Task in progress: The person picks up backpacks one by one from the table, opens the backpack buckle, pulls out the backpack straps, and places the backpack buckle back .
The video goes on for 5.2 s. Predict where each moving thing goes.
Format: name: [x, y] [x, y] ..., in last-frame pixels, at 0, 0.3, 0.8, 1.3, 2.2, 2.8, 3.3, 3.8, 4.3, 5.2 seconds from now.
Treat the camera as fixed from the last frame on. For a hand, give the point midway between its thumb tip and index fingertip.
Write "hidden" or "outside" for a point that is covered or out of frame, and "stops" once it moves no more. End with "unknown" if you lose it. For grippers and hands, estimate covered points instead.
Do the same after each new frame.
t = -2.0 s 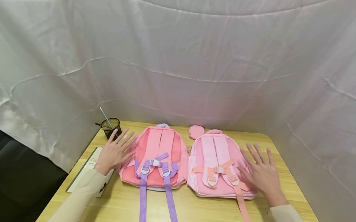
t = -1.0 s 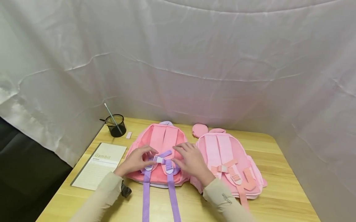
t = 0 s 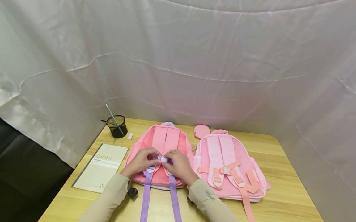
right hand: [164, 161] [165, 162] [165, 163] [165, 163] [167, 162] [169, 160] [172, 161] [173, 162] [166, 156] [161, 157]

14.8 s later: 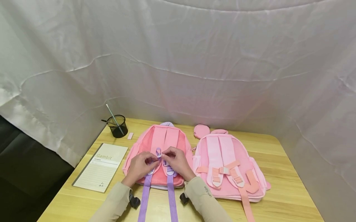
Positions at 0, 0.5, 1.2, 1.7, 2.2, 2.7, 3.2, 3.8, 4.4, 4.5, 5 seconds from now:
left hand: [159, 162] [159, 163] [160, 163] [160, 162] [161, 160] [161, 163] [162, 161] [164, 160] [164, 148] stops
right hand: [163, 155] [163, 154] [163, 153] [163, 153] [164, 152] [165, 151] stops

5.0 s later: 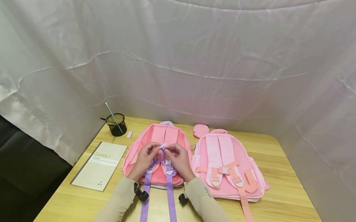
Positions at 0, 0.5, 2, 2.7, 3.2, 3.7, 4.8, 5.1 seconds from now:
left hand: [161, 147] [162, 149] [165, 154] [166, 158] stops
right hand: [166, 149] [166, 149] [168, 149] [169, 147] [171, 147] [171, 146] [180, 146] [184, 148]

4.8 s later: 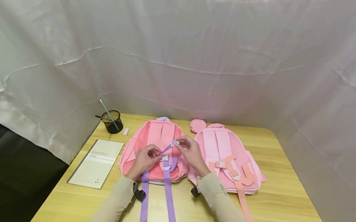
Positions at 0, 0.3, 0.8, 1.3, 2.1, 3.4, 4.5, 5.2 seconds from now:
left hand: [163, 155] [163, 156] [163, 155] [164, 155] [164, 156] [181, 155] [218, 161] [217, 164]
right hand: [177, 142] [181, 144] [183, 147] [184, 149] [184, 150] [219, 147] [221, 162] [221, 167]

